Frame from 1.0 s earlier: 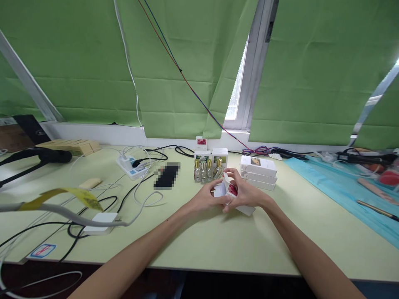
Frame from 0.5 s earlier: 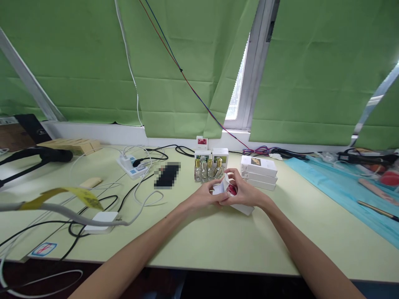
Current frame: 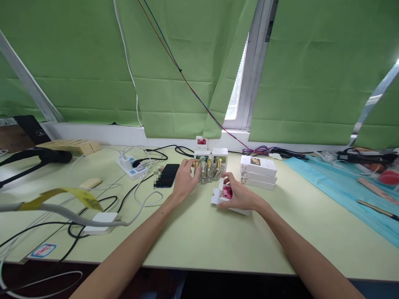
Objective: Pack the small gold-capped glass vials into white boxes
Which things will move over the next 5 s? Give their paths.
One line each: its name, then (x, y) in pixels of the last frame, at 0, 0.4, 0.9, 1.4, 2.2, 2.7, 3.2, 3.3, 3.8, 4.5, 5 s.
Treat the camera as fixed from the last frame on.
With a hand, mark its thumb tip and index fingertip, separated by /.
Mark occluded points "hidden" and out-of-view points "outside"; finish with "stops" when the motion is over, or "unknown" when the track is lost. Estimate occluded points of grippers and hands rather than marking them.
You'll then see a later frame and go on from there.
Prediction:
gold-capped glass vial: (197, 170) (197, 171) (196, 176) (199, 187) (208, 194) (204, 195) (201, 189) (201, 189) (206, 190) (212, 193) (211, 193)
left hand: (200, 167)/(200, 162) (195, 165)/(199, 160) (199, 167)/(196, 169) (209, 175)/(200, 179) (215, 184)/(211, 186) (209, 184)/(209, 185) (203, 181)/(207, 177) (203, 182)/(207, 179) (207, 182)/(209, 185) (213, 183)/(214, 186) (212, 180)/(213, 183)
right hand: (219, 209)/(221, 179) (219, 210)/(219, 181) (219, 211)/(219, 182) (221, 213)/(220, 184) (229, 210)/(221, 182) (230, 210)/(222, 181) (227, 209)/(221, 181) (226, 209)/(222, 181) (224, 208)/(220, 181) (221, 209)/(218, 181) (220, 210)/(217, 181)

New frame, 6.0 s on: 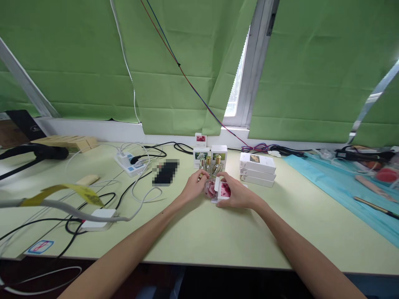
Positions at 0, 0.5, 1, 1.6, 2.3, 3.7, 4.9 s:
right hand: (219, 206)/(216, 178) (218, 203)/(217, 177) (218, 200)/(219, 173) (217, 199)/(219, 171) (216, 198)/(219, 171) (215, 193)/(222, 169) (215, 193)/(221, 169)

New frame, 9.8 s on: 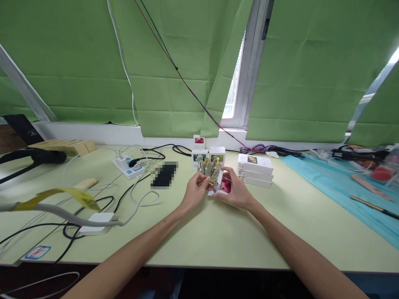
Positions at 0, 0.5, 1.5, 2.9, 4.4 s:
white box with pink flower picture: (226, 185) (226, 185) (225, 185) (223, 185) (220, 192)
left hand: (212, 177)/(206, 182) (215, 180)/(209, 184) (215, 181)/(210, 186) (216, 181)/(217, 182) (220, 183)/(224, 179)

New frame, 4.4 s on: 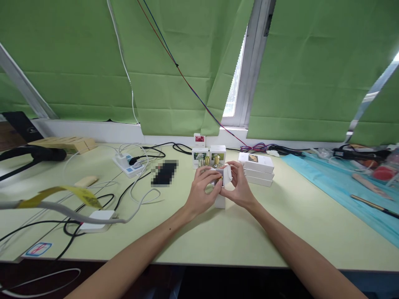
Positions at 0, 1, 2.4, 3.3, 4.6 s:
left hand: (220, 181)/(224, 178) (215, 178)/(223, 175) (229, 194)/(229, 173) (230, 195)/(231, 178) (219, 180)/(223, 177)
right hand: (217, 189)/(227, 165) (218, 183)/(226, 164) (233, 171)/(230, 164) (234, 170)/(232, 165) (231, 173)/(229, 167)

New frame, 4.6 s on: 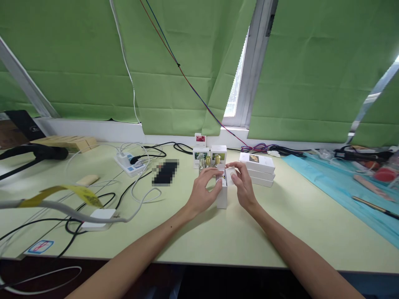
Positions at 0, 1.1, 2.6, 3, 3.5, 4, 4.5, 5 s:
left hand: (220, 180)/(224, 176) (217, 180)/(222, 170) (224, 182)/(227, 172) (224, 181)/(226, 170) (225, 183)/(224, 170) (227, 186)/(224, 169) stops
right hand: (232, 173)/(230, 167) (231, 175)/(228, 169) (229, 176)/(222, 168) (224, 177)/(218, 172) (223, 179)/(217, 173) stops

